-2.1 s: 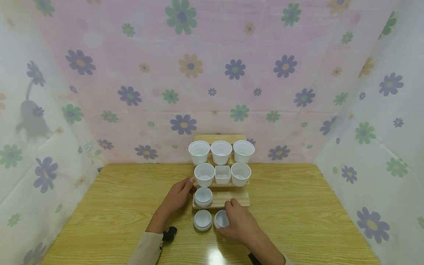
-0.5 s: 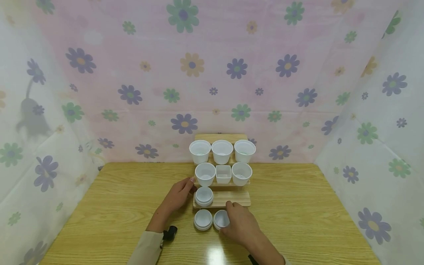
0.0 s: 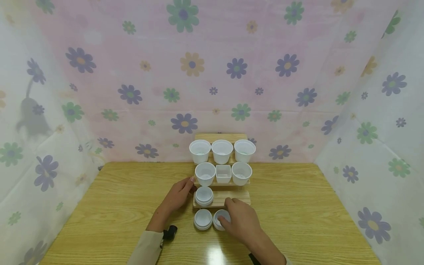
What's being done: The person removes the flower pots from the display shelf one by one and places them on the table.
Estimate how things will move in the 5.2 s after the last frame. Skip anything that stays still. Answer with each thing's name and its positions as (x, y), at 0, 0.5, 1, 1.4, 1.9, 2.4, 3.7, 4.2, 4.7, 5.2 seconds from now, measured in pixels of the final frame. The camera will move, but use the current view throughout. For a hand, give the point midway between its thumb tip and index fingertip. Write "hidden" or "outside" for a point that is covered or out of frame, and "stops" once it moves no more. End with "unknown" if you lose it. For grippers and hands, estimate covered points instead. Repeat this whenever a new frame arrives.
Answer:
right hand: (218, 215) (213, 209) (208, 205) (205, 204) (205, 204) (208, 203) (200, 197) stops

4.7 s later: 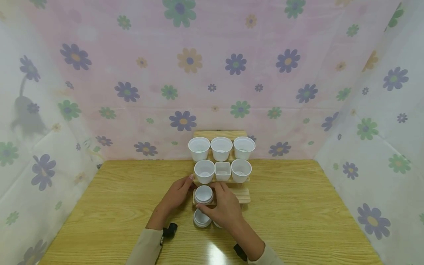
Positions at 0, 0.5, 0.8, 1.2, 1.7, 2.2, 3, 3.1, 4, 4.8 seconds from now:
small round white pot: (204, 194) (207, 196) (209, 196) (211, 197) (215, 199) (217, 198) (224, 197) (225, 197) (237, 195) (244, 196)
right hand: (198, 196) (200, 197) (202, 198) (205, 199) (210, 201) (212, 200) (219, 199) (220, 199) (230, 196) (238, 198)

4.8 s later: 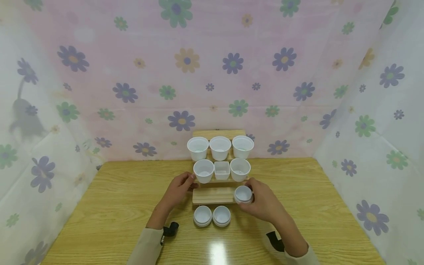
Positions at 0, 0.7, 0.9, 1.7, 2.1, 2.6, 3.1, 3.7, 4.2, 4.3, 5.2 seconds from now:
small round white pot: (243, 195) (246, 204) (246, 206) (243, 214) stops
right hand: (238, 197) (243, 207) (242, 209) (239, 215) (239, 217) (239, 217) (239, 219) (239, 214) (238, 211) (238, 212) (240, 199)

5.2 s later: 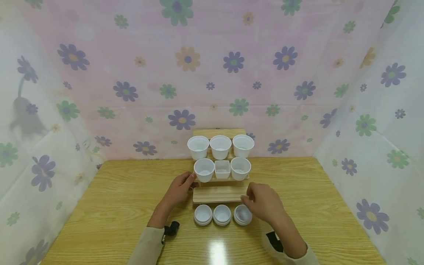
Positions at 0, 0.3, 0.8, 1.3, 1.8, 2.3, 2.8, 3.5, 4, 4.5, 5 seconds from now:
right hand: (240, 198) (241, 193) (241, 186) (241, 178) (239, 173) (239, 171) (239, 171) (238, 170) (239, 170) (241, 172) (239, 174)

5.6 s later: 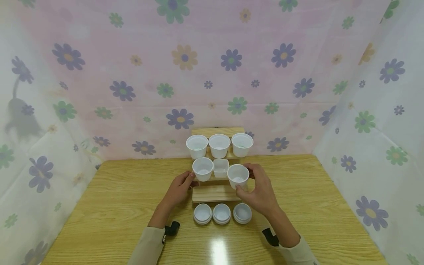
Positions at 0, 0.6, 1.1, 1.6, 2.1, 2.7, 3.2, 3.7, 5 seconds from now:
medium tapered white pot: (238, 176) (233, 181) (232, 186) (231, 191) (230, 197) (228, 202) (228, 209) (225, 215) (223, 227)
right hand: (235, 176) (230, 181) (228, 185) (227, 192) (225, 198) (222, 202) (222, 210) (219, 217) (218, 229)

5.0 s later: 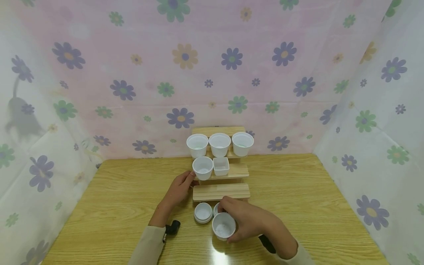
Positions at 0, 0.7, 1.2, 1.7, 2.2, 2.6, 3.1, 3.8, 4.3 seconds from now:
medium tapered white pot: (224, 226) (224, 229) (214, 229) (216, 230) (219, 231) (222, 231) (222, 231) (221, 231) (217, 231)

